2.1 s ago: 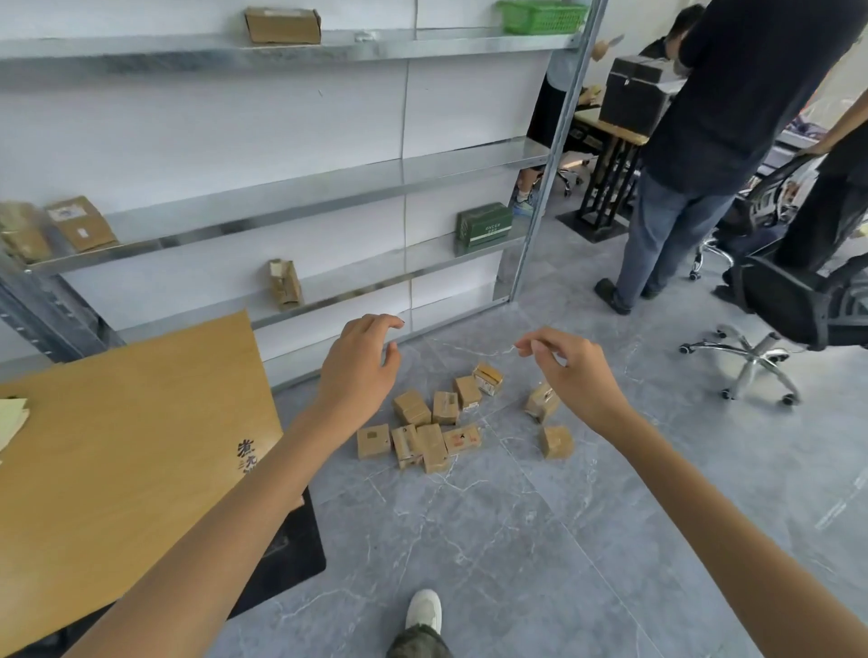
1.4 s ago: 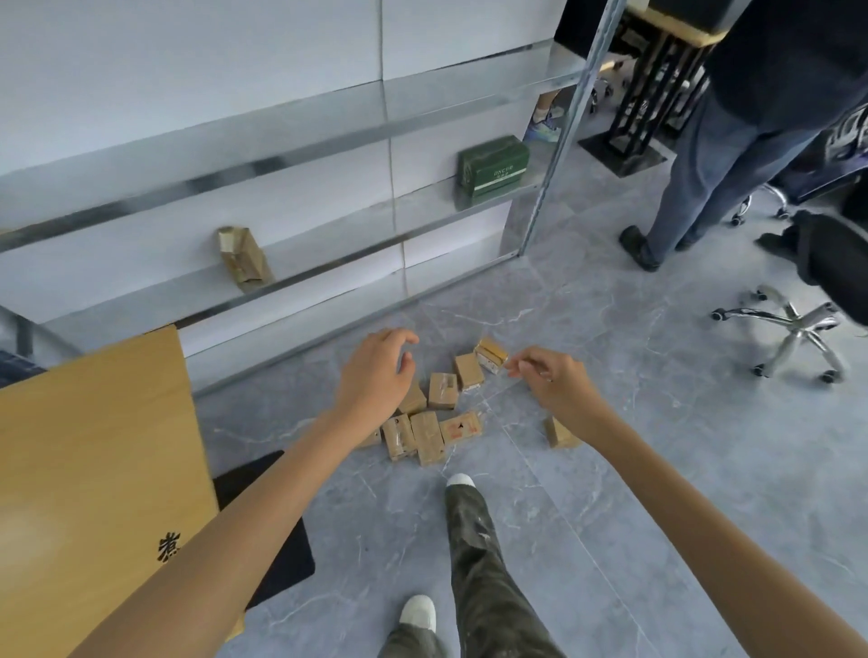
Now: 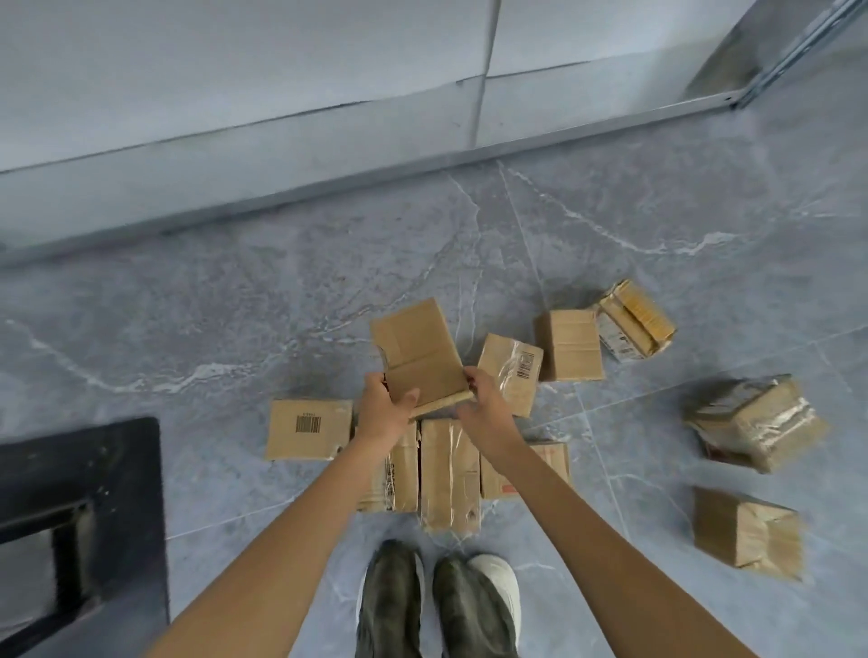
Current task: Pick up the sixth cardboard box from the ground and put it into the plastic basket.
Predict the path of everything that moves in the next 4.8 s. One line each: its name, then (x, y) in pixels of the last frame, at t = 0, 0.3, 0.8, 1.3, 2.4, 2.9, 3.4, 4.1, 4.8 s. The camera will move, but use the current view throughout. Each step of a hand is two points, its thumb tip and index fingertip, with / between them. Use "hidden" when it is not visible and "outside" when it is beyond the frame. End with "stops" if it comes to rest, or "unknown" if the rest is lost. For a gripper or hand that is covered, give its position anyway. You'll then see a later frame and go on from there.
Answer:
cardboard box with white shipping label: (420, 355) outside hidden hidden hidden hidden hidden hidden hidden
left hand: (417, 387)/(395, 381) (527, 8)/(327, 112) unknown
right hand: (457, 405)/(453, 376) (640, 184)/(542, 57) unknown

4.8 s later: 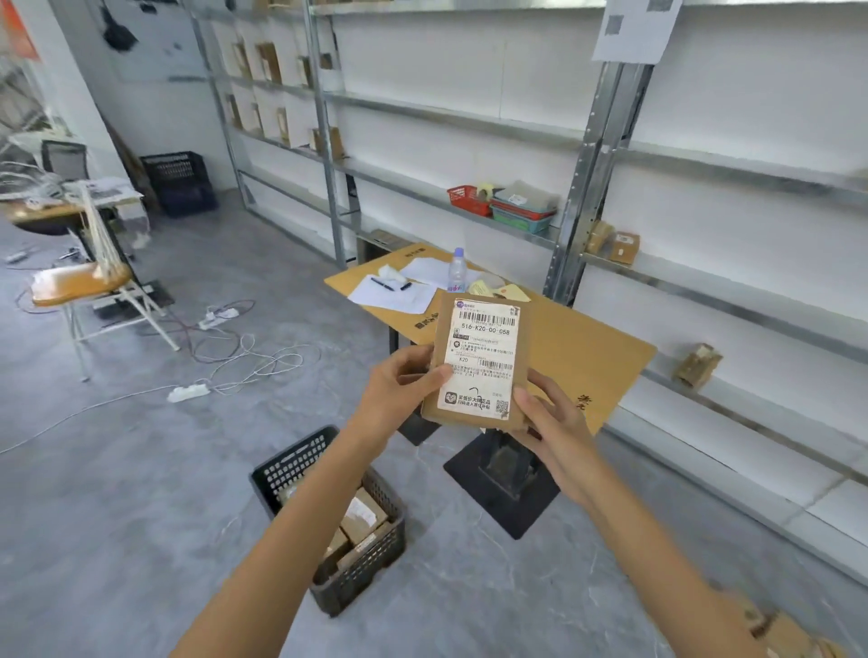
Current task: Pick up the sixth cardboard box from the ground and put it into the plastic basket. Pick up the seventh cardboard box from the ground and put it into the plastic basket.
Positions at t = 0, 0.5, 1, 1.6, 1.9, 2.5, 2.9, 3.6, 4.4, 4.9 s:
cardboard box with white shipping label: (479, 361) (250, 363) (275, 323) (283, 312) (282, 313) (320, 438) (328, 453) (309, 381) hidden hidden
left hand: (446, 368)/(444, 351) (247, 370)/(253, 355) (266, 324)/(266, 318) (286, 327)/(280, 324) (287, 332)/(280, 332) (305, 453)/(309, 452) (312, 463)/(315, 468) (343, 360)/(350, 363) (354, 161)/(369, 149) (380, 193)/(398, 182)
right hand: (512, 390)/(514, 366) (307, 395)/(320, 378) (317, 348)/(324, 338) (306, 343)/(319, 348) (287, 336)/(316, 342) (324, 451)/(345, 458) (338, 472)/(349, 468) (357, 371)/(359, 370) (377, 179)/(383, 175) (389, 224)/(408, 218)

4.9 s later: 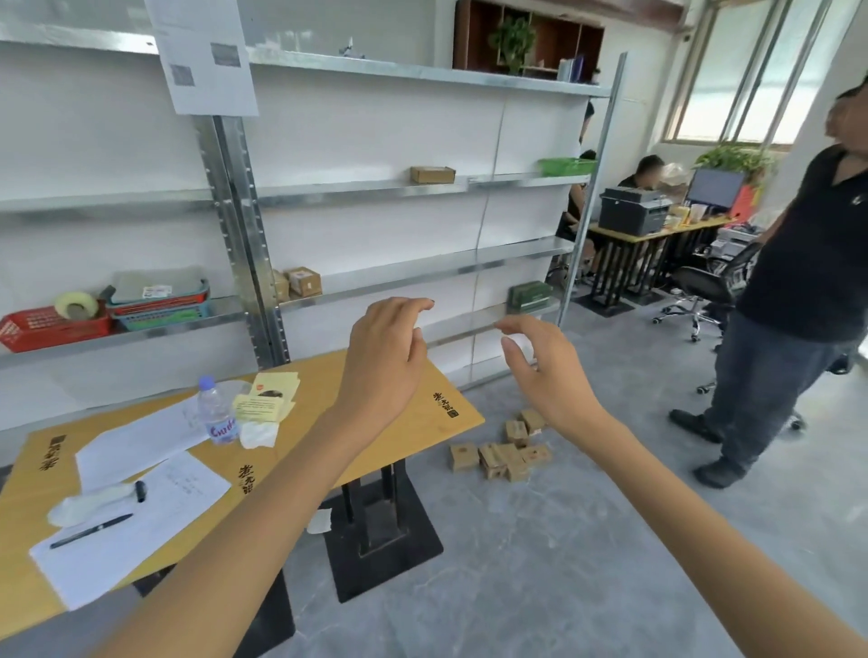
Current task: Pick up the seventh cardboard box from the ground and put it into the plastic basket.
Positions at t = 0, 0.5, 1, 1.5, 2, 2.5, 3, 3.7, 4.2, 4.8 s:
cardboard box with label marked 1786: (533, 421) (533, 421) (533, 421) (533, 421) (533, 421) (533, 421) (533, 421) (533, 421) (595, 421) (606, 320)
left hand: (412, 326)/(427, 300) (571, 318)/(574, 297) (648, 323)/(647, 302) (635, 306)/(636, 290) (627, 291)/(628, 280) (647, 284)/(647, 275) (629, 284)/(627, 279) (597, 358)/(594, 359) (590, 424)/(586, 425) (593, 321)/(591, 317)
right hand: (505, 338)/(495, 322) (683, 315)/(667, 306) (783, 324)/(769, 314) (753, 314)/(745, 309) (713, 297)/(708, 296) (714, 288)/(710, 289) (680, 290)/(676, 293) (622, 356)/(619, 360) (602, 417)/(600, 417) (619, 315)/(619, 326)

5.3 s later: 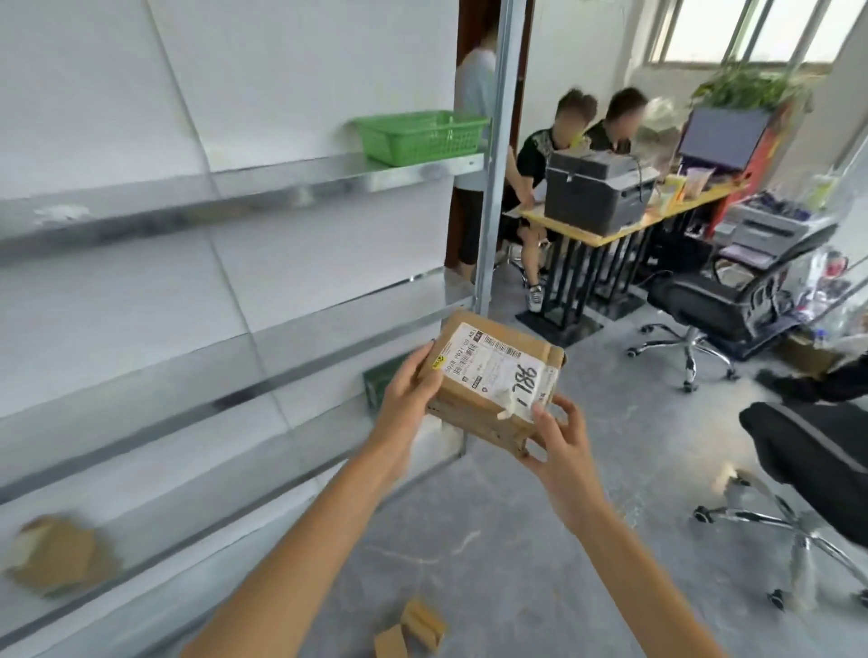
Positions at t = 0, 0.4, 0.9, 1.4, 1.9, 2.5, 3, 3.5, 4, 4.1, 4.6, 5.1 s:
cardboard box with label marked 1786: (492, 379) (504, 393) outside hidden hidden hidden hidden hidden hidden hidden hidden hidden
left hand: (446, 367)/(439, 341) (456, 435)/(359, 409) outside unknown
right hand: (532, 407)/(536, 393) (562, 444)/(597, 397) outside unknown

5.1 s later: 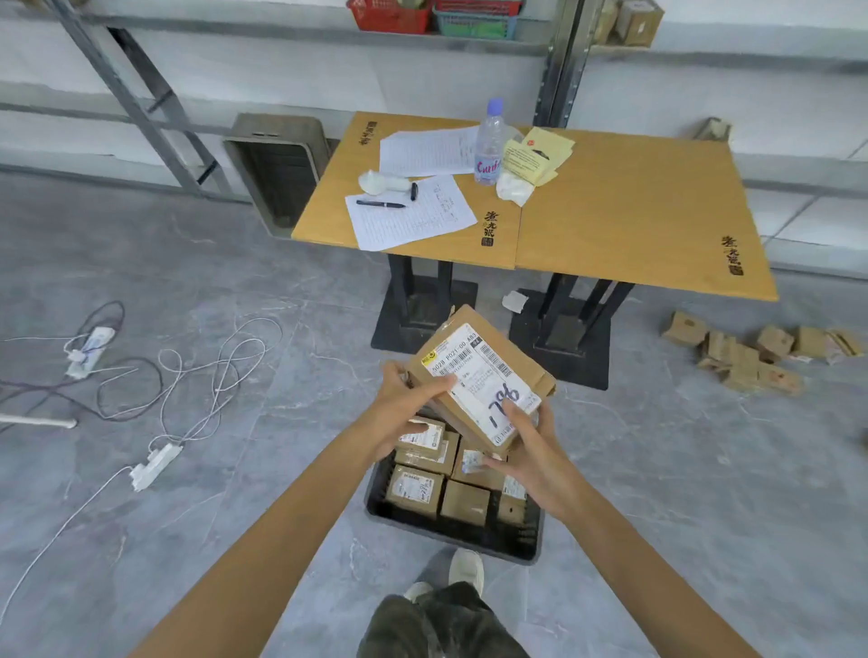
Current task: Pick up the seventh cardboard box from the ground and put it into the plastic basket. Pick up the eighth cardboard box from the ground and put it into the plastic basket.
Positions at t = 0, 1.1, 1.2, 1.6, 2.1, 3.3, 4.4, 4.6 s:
cardboard box with label marked 1786: (480, 379) (409, 475) (409, 476) (408, 479) (411, 483) hidden hidden hidden
left hand: (455, 378)/(424, 371) (401, 491)/(403, 487) (398, 496)/(397, 493) (406, 500)/(408, 495) (397, 502)/(398, 500) (572, 215)/(586, 202) outside outside
right hand: (497, 409)/(515, 386) (429, 483)/(429, 471) (428, 484)/(428, 473) (427, 483)/(429, 478) (430, 488)/(432, 481) (587, 205)/(582, 200) outside outside

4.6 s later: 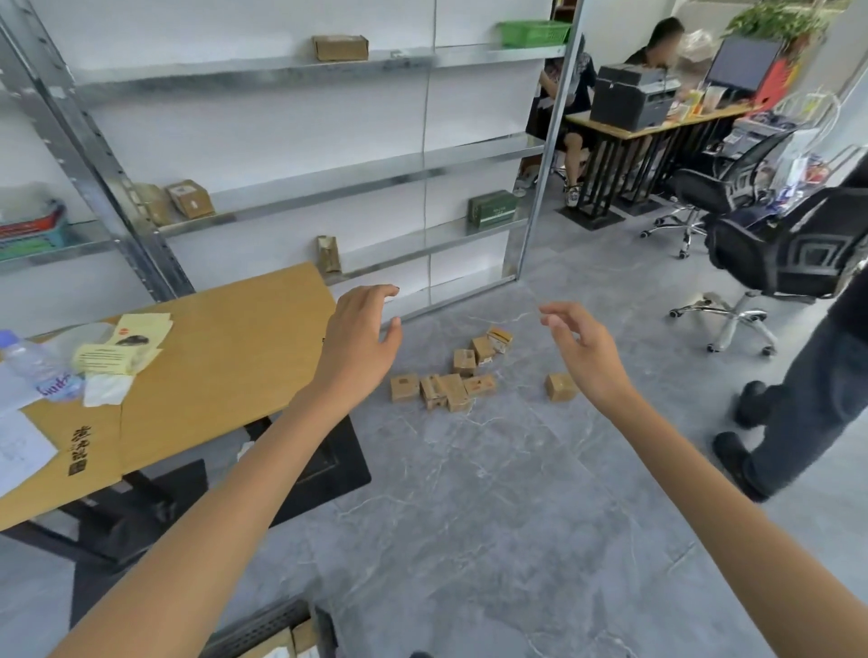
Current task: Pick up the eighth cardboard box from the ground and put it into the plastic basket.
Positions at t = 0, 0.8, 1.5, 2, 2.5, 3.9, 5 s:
cardboard box with purple stripe and black print: (433, 391) (433, 391) (433, 391) (433, 391) (433, 389) (425, 151) (442, 127)
left hand: (396, 314)/(395, 285) (400, 239)/(404, 227) (417, 242)/(418, 240) (412, 325)/(413, 327) (431, 391)/(430, 389) (432, 150)/(404, 138) (430, 101)/(412, 113)
right hand: (551, 317)/(539, 308) (507, 256)/(499, 259) (477, 242)/(474, 247) (452, 321)/(451, 326) (441, 382)/(438, 384) (437, 138)/(439, 145) (464, 110)/(459, 111)

